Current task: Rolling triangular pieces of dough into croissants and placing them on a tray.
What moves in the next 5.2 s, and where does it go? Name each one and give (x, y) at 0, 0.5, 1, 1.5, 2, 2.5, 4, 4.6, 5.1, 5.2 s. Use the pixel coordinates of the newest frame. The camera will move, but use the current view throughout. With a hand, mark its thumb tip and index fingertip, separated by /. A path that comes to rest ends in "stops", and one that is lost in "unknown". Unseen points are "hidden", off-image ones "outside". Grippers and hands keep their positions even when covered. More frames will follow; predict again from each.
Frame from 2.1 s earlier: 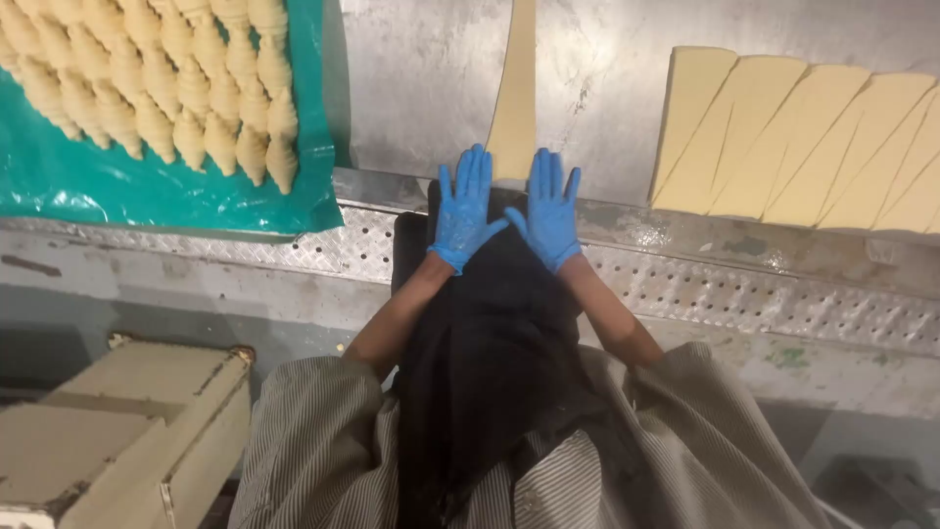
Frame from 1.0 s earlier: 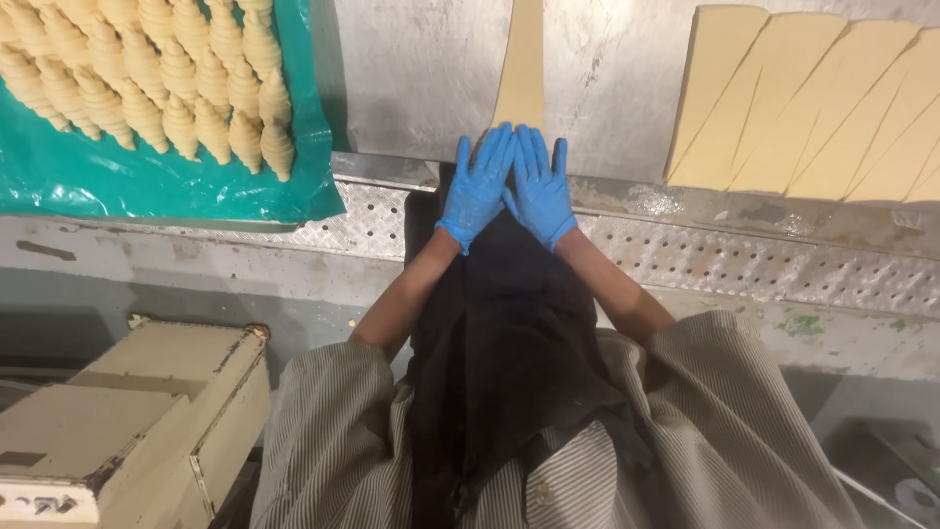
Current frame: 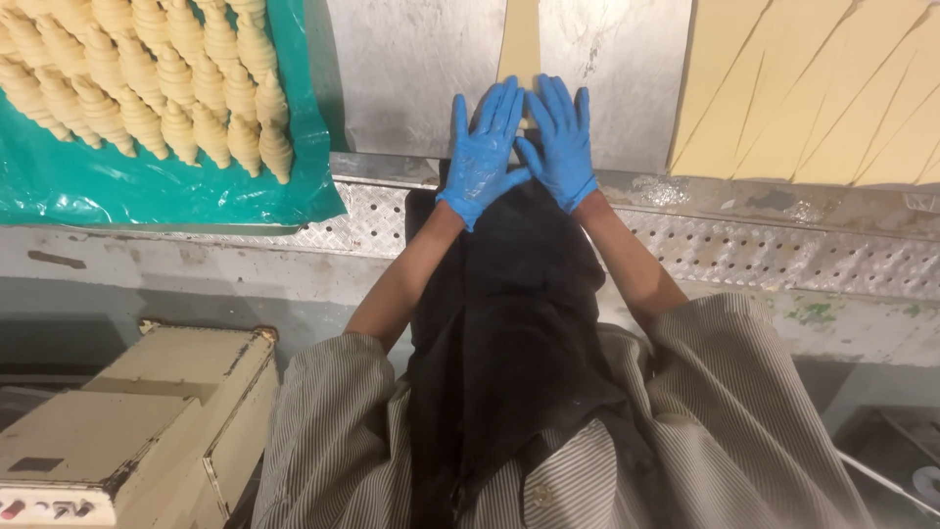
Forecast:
dough triangle rolled into a croissant: (520, 71) (517, 83) (518, 77) (526, 67) (547, 86) (571, 143) (584, 152) (591, 148) (591, 139) (596, 137)
left hand: (533, 173)/(519, 92) (509, 131)/(513, 97) (511, 111)/(514, 80) (520, 89)/(536, 39) (524, 86)/(548, 65) (568, 166)/(582, 130) (565, 167)/(577, 122) (579, 175)/(591, 127) (585, 160)/(595, 128) (578, 157)/(595, 124)
right hand: (518, 139)/(528, 92) (515, 126)/(523, 110) (515, 115)/(522, 89) (528, 97)/(549, 47) (550, 90)/(561, 85) (588, 148)/(609, 142) (607, 152)/(625, 146) (613, 150)/(628, 140) stops

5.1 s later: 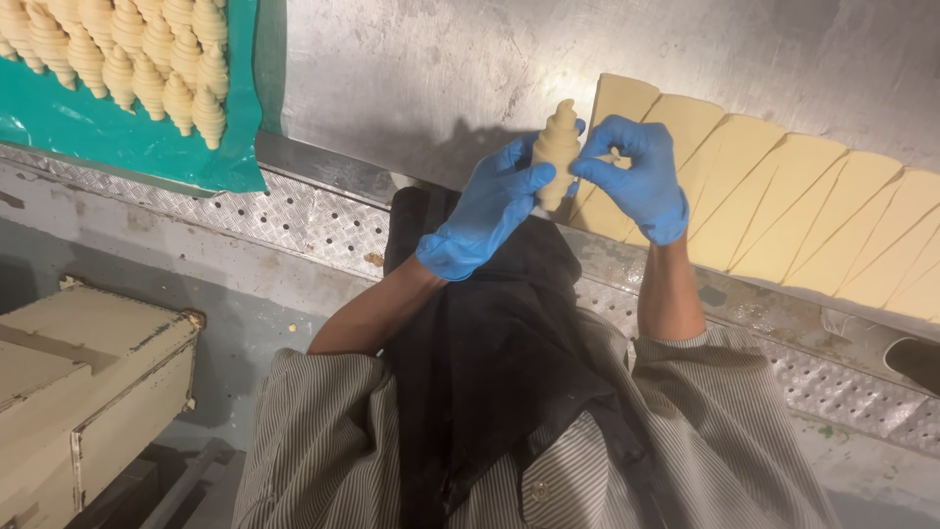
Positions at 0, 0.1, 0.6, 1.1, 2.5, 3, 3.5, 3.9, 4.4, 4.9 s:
dough triangle rolled into a croissant: (557, 153) (561, 152) (552, 149) (381, 100) hidden hidden hidden hidden hidden hidden
dough triangle rolled into a croissant: hidden hidden hidden outside outside outside (658, 34) (568, 99) (508, 159) (504, 144)
left hand: (548, 169)/(561, 145) (543, 164)/(562, 140) (548, 163)/(565, 138) (375, 115)/(382, 86) (544, 109)/(550, 65) (719, 59)/(753, 22) (793, 48)/outside (551, 127)/(553, 119) (503, 213)/(504, 212) (517, 241)/(519, 187)
right hand: (573, 164)/(589, 161) (577, 163)/(592, 160) (572, 151)/(588, 156) (382, 65)/(378, 21) outside outside unknown

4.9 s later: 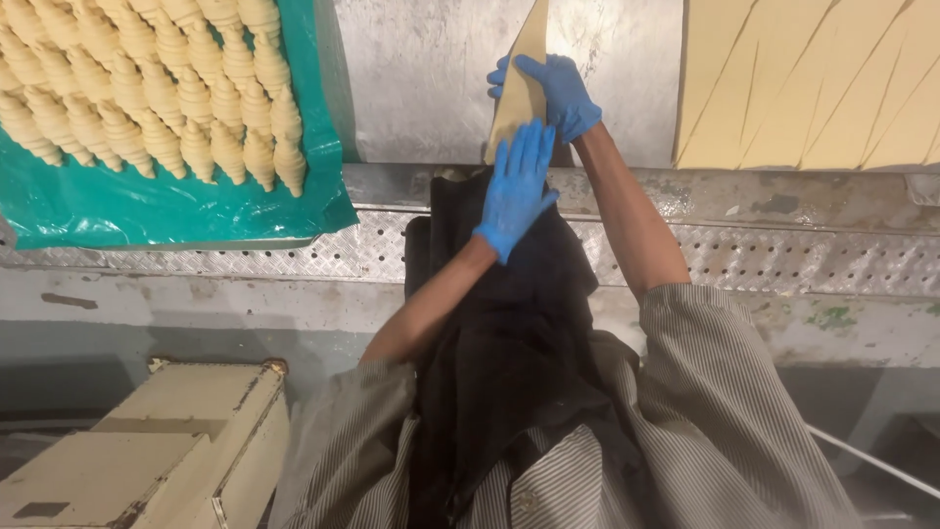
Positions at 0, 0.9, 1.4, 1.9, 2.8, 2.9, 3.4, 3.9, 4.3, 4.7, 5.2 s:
dough triangle rolled into a croissant: (521, 97) (522, 48) (521, 34) (521, 54) (511, 96) (508, 93) (504, 98) (504, 98) (506, 94) (504, 101) (503, 104)
left hand: (557, 194)/(547, 136) (538, 173)/(543, 124) (537, 152)/(543, 116) (558, 173)/(535, 106) (521, 216)/(508, 162) (512, 214)/(507, 158) (498, 200)/(503, 152) (501, 204)/(507, 150) (505, 197)/(507, 135) (500, 156)/(502, 122) (495, 134)/(503, 113)
right hand: (518, 62)/(505, 66) outside unknown

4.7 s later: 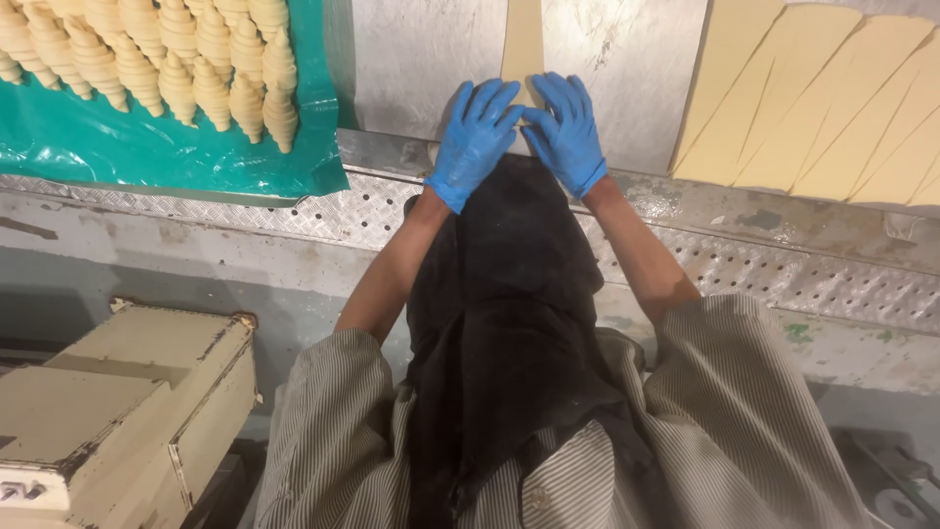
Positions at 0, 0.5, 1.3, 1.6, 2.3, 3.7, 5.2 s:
dough triangle rolled into a croissant: (523, 76) (522, 77) (533, 61) (565, 87) (609, 149) (599, 154) (598, 155)
left hand: (509, 133)/(518, 98) (508, 110)/(521, 89) (533, 82)/(538, 42) (538, 76)/(549, 41) (591, 147)/(601, 101) (595, 151)/(605, 105) (577, 149)/(589, 104)
right hand: (524, 127)/(527, 108) (516, 122)/(523, 91) (553, 102)/(575, 37) (560, 91)/(556, 55) (614, 143)/(652, 130) (612, 145)/(631, 123) (623, 138)/(638, 131)

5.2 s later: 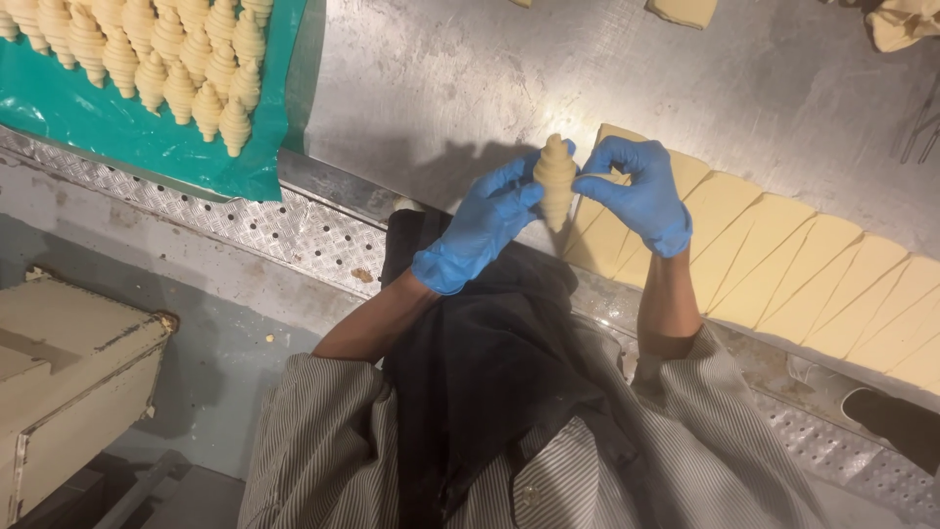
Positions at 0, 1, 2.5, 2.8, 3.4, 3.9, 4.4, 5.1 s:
dough triangle rolled into a croissant: (555, 181) (519, 165) (46, 70) (30, 83) outside stops
flat dough triangle: hidden hidden hidden hidden hidden hidden (732, 23) (721, 43)
flat dough triangle: (681, 10) (681, 10) (681, 10) (681, 10) (681, 10) (681, 10) outside outside
left hand: (537, 188)/(551, 156) (502, 187)/(511, 147) outside outside (426, 130)/(431, 109) (678, 125)/(699, 73) (739, 58)/(718, 31) (721, 48)/(709, 54)
right hand: (574, 186)/(587, 183) (526, 157)/(533, 134) (431, 105)/(465, 54) (537, 117)/(537, 122) (672, 48)/outside (717, 38)/(728, 19) (749, 29)/(741, 29) (755, 27)/(744, 33)

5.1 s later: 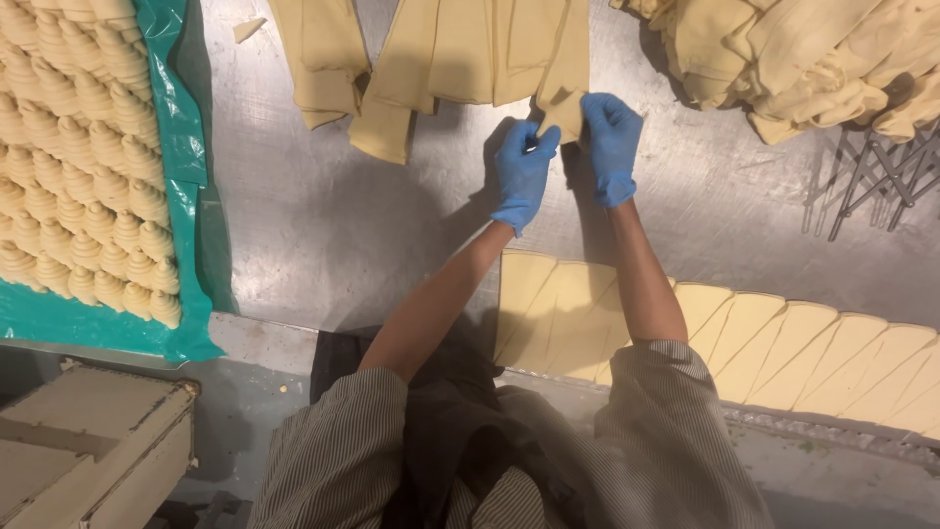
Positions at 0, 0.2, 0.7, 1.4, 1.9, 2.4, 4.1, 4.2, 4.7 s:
flat dough triangle: (555, 123) (551, 126) (551, 95) (403, 252) (401, 279) (398, 274) (414, 249) stops
flat dough triangle: (568, 76) (577, 84) (655, 10) (515, 202) hidden hidden hidden hidden hidden
left hand: (555, 129)/(547, 135) (537, 141)/(527, 152) (525, 144)/(519, 134) (391, 301)/(410, 273) (396, 339)/(395, 321) (410, 377)/(391, 342) (408, 359)/(371, 304) (401, 355)/(355, 298) (395, 358)/(357, 312)
right hand: (587, 100)/(581, 104) (608, 77)/(596, 82) outside (393, 336)/(387, 320) (376, 281)/(370, 275) (366, 278)/(364, 271) (415, 204)/(429, 163) (418, 247)/(431, 209) (397, 351)/(421, 316)

